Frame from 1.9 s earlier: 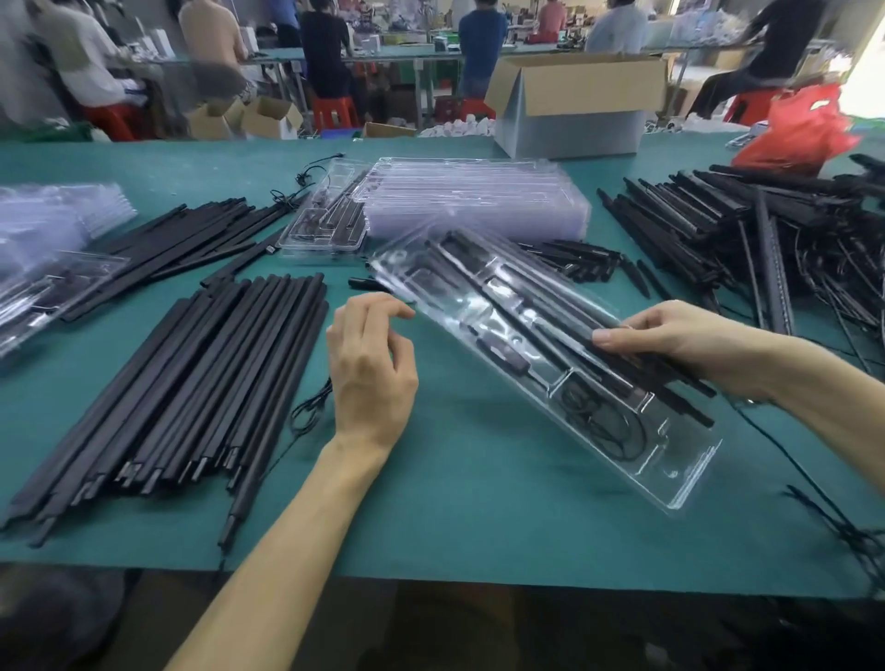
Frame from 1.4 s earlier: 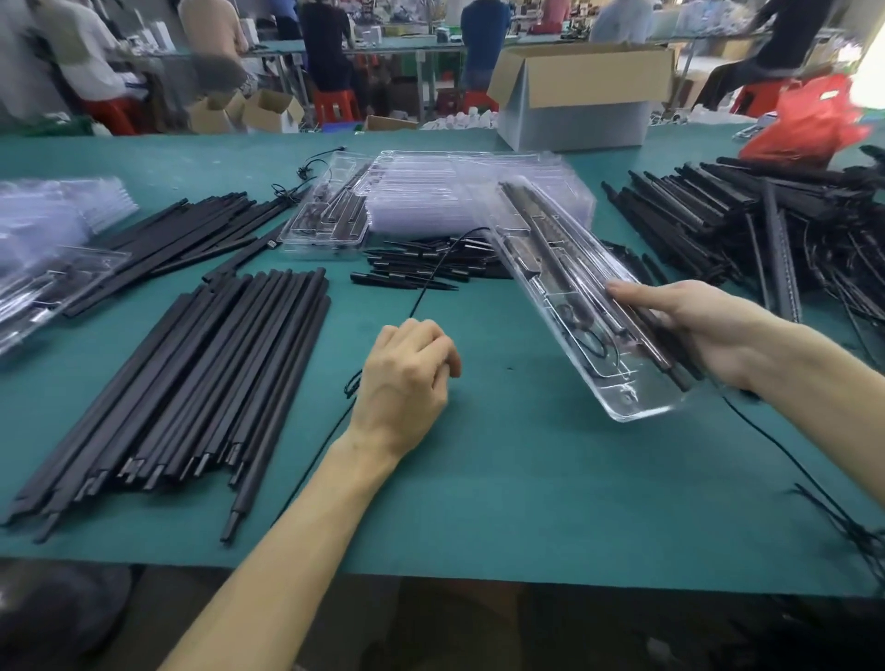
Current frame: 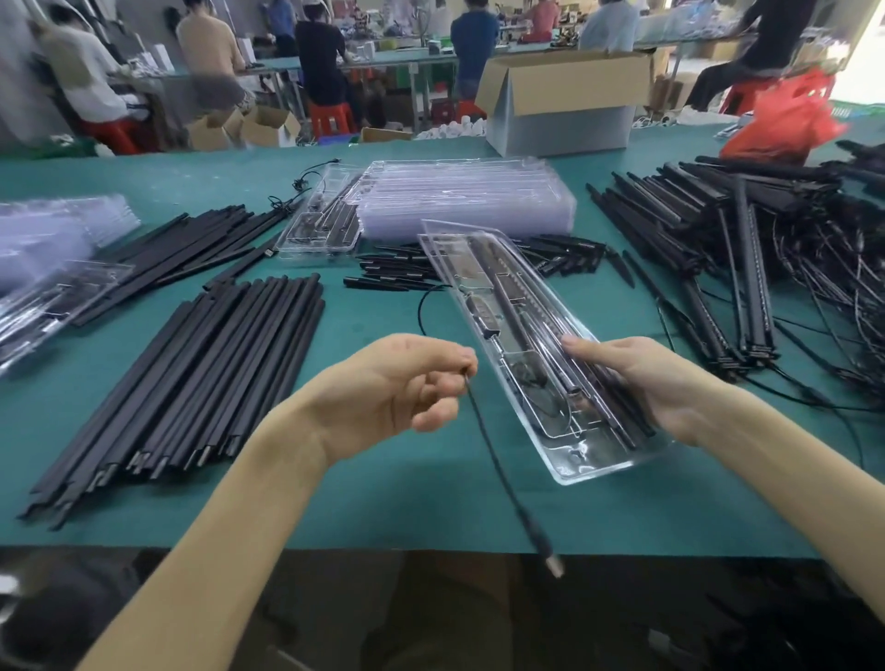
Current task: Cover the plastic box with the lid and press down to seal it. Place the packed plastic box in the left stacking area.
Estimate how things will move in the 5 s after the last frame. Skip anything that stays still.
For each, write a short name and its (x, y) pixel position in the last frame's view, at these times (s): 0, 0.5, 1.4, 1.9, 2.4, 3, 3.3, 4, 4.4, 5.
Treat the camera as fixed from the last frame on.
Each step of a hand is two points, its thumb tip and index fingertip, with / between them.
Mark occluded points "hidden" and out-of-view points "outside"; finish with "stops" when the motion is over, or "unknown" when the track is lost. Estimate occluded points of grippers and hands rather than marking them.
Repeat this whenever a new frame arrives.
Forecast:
packed clear plastic box: (539, 346) (514, 374) (516, 362) (468, 272) (458, 288) (435, 276) (360, 188) (312, 178) (304, 189) (317, 196)
black USB cable: (466, 380) (469, 314) (443, 301) (417, 218) (418, 227) (395, 230) hidden hidden hidden hidden
left hand: (474, 360)/(472, 376) (441, 296)/(448, 306) (413, 312)/(436, 329) (435, 350)/(458, 351) (462, 371)/(456, 343) (439, 347)/(423, 315) (371, 262)/(361, 246) (305, 209)/(305, 206) (292, 213)/(297, 215) (304, 224)/(296, 229)
right hand: (559, 347)/(554, 375) (547, 350)/(545, 386) (534, 377)/(538, 376) (473, 300)/(486, 306) (460, 307)/(471, 315) (489, 296)/(461, 321) (483, 307)/(467, 322) (473, 330)/(463, 329) stops

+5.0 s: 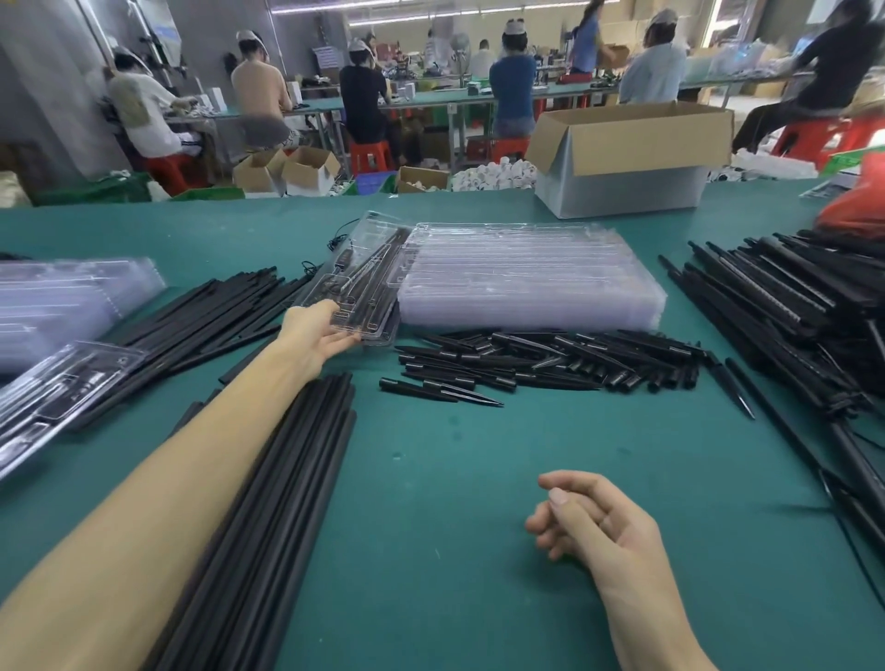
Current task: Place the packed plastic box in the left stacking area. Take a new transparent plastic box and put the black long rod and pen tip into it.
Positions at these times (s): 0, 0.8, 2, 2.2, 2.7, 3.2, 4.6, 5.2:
open clear plastic clamshell box: hidden hidden (614, 278) (562, 382) (611, 588) (647, 663) stops
long black rod: hidden hidden hidden hidden hidden hidden (523, 491) (537, 508)
left hand: (340, 312)/(331, 313) (440, 309)/(447, 281) (530, 315)/(541, 318) (520, 421)/(521, 427) (556, 655)/(544, 666) (429, 496)/(425, 486) (474, 465)/(472, 477) (537, 509)/(535, 510)
right hand: (552, 498)/(538, 492) (548, 494)/(535, 492) (553, 490)/(542, 493) (528, 506)/(524, 520) (603, 533)/(590, 537) (572, 538)/(572, 484) (570, 532)/(569, 497) (589, 525)/(599, 490)

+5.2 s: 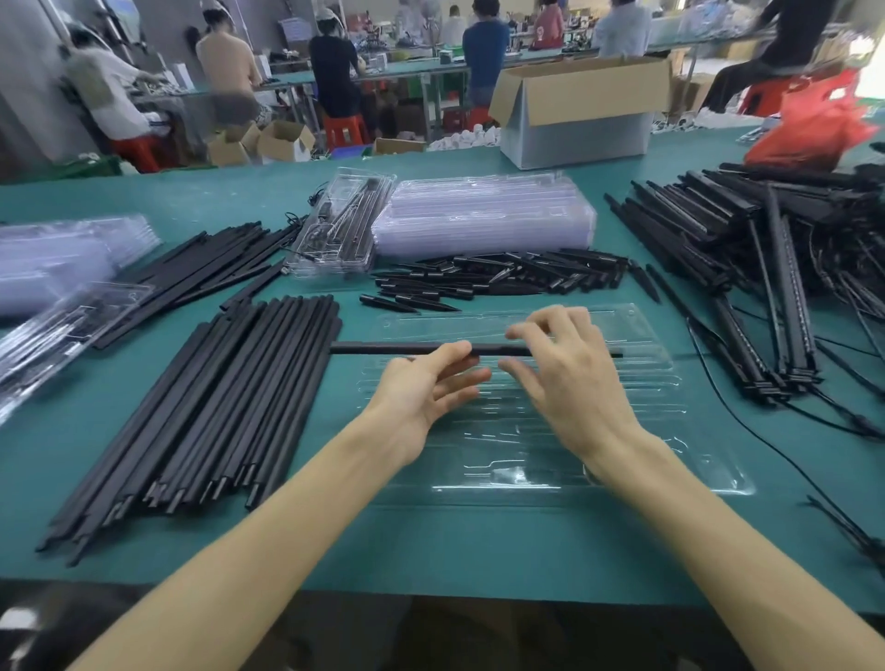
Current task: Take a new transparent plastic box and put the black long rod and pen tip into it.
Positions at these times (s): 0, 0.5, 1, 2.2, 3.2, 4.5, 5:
long black rod: (473, 349) (519, 375) (517, 389) (520, 389) (508, 388) stops
black pointed pen tip: hidden hidden hidden hidden (543, 263) (536, 383) (564, 416)
left hand: (472, 347)/(472, 353) (490, 381)/(498, 393) (481, 382)/(487, 375) (482, 379)/(482, 379) (473, 381)/(476, 381) stops
right hand: (511, 359)/(519, 335) (542, 380)/(535, 367) (540, 386)/(538, 381) (531, 383)/(539, 385) (538, 267)/(545, 260) (536, 377)/(549, 354) (579, 419)/(575, 409)

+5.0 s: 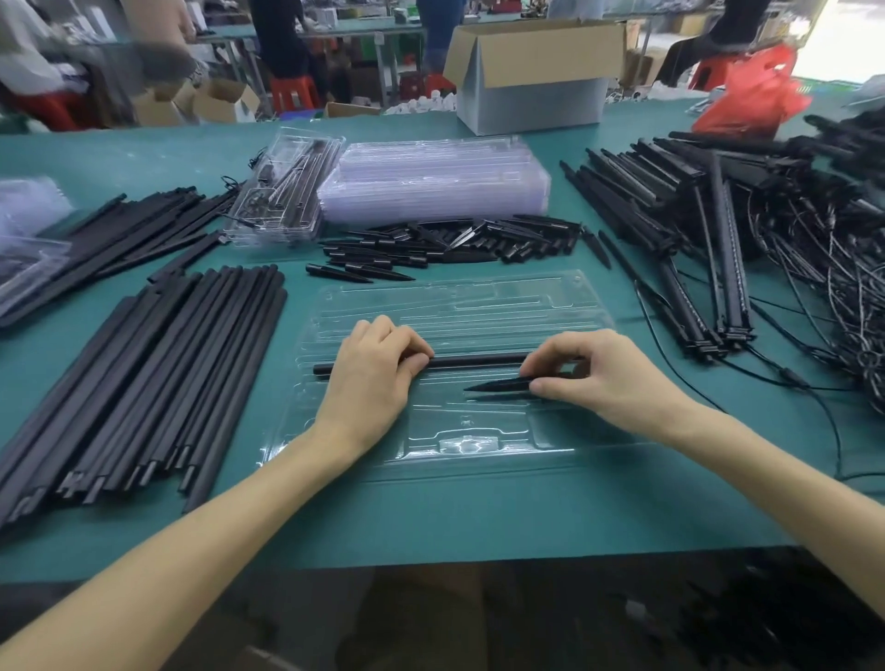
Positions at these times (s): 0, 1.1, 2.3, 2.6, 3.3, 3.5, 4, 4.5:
black pointed pen tip: (514, 385) (493, 394) (530, 400) stops
black light strip with wire: hidden hidden hidden (772, 143) (783, 144) (815, 138) (786, 71) (621, 256)
left hand: (422, 353)/(425, 352) (423, 354)/(427, 353) (547, 326)/(528, 295) (552, 325)/(537, 289) (553, 328)/(538, 292) (555, 328)/(539, 294) (555, 326)/(539, 290) (535, 327)/(526, 305)
right hand: (529, 387)/(525, 377) (516, 389)/(512, 389) (618, 302)/(610, 282) (718, 168)/(740, 147) (805, 157)/(805, 155) (860, 138)/(852, 138) (855, 57)/(833, 67) (694, 239)/(674, 238)

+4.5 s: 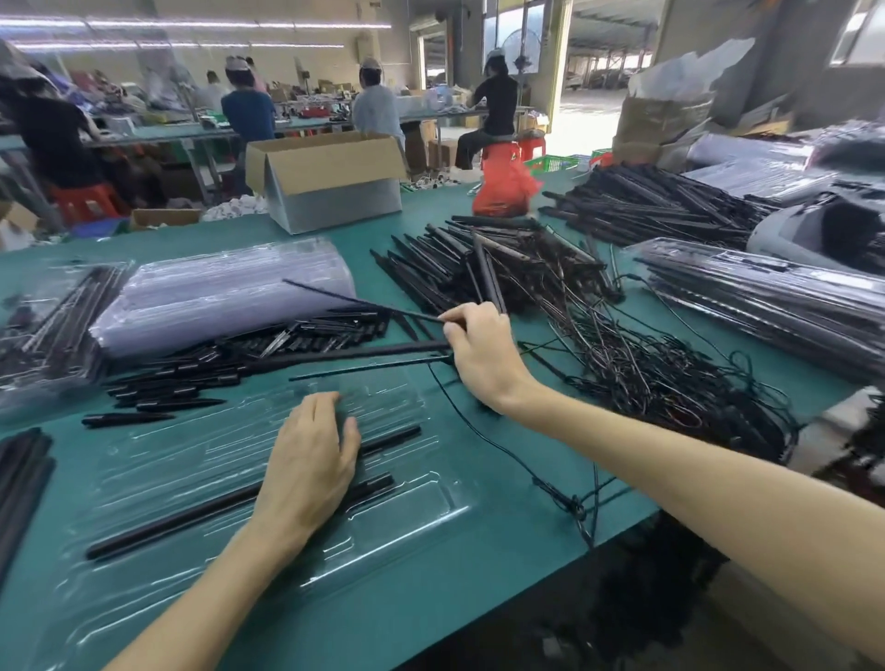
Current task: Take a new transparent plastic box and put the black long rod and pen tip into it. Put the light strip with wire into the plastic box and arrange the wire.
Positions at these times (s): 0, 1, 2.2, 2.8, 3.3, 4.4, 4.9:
black light strip with wire: (401, 346) (491, 242) (517, 185) (293, 295) (192, 442) (144, 514) (154, 481)
left hand: (352, 422)/(342, 402) (355, 439)/(353, 415) (355, 426)/(350, 417) (265, 381)/(281, 374) (179, 384)/(220, 377) (245, 454)/(242, 462) (243, 427)/(228, 442)
right hand: (455, 319)/(445, 318) (517, 213)/(505, 236) (525, 180)/(506, 186) (327, 295)/(318, 317) (262, 565)/(284, 458) (287, 427)/(277, 432) (361, 392)/(368, 445)

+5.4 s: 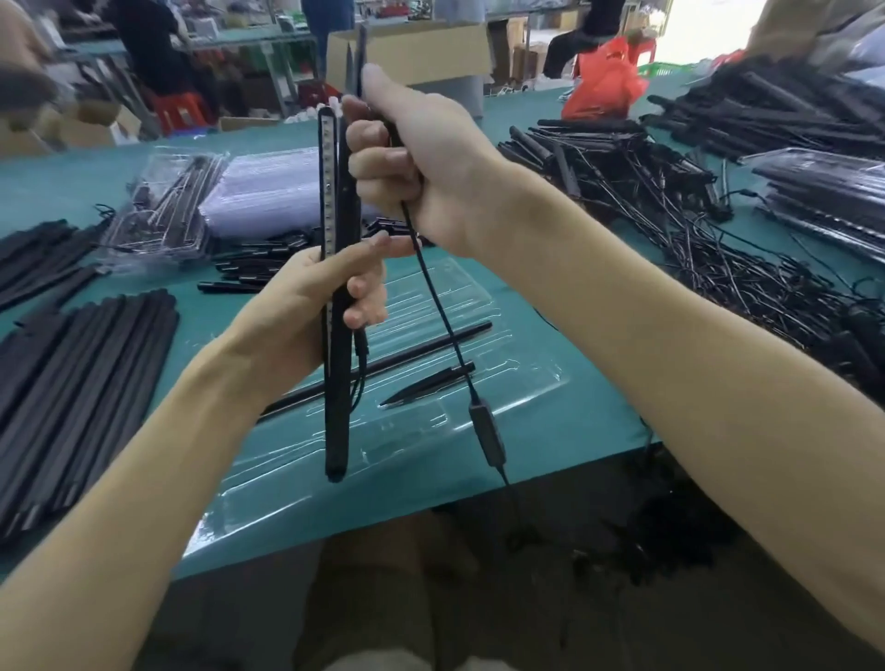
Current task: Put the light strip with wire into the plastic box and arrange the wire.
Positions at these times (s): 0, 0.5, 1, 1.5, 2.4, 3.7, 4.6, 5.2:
open clear plastic clamshell box: (387, 387) (387, 387) (387, 387) (387, 387) (387, 387) (378, 418) (358, 363) (358, 363)
black light strip with wire: (342, 284) (363, 292) (281, 240) (322, 312) (358, 319) (346, 360) (327, 307) (341, 320)
left hand: (391, 241)/(417, 255) (420, 252)/(442, 269) (279, 144)/(293, 150) (379, 261)/(383, 276) (355, 228)/(358, 259) (390, 393)/(366, 379) (352, 321)/(332, 321) (346, 318)/(342, 305)
right hand: (368, 80)/(357, 114) (426, 90)/(401, 107) (383, 316)/(374, 371) (422, 187)/(406, 189) (418, 302)/(401, 311) (428, 326)/(421, 321) (435, 332)/(418, 326) (396, 312)/(395, 311)

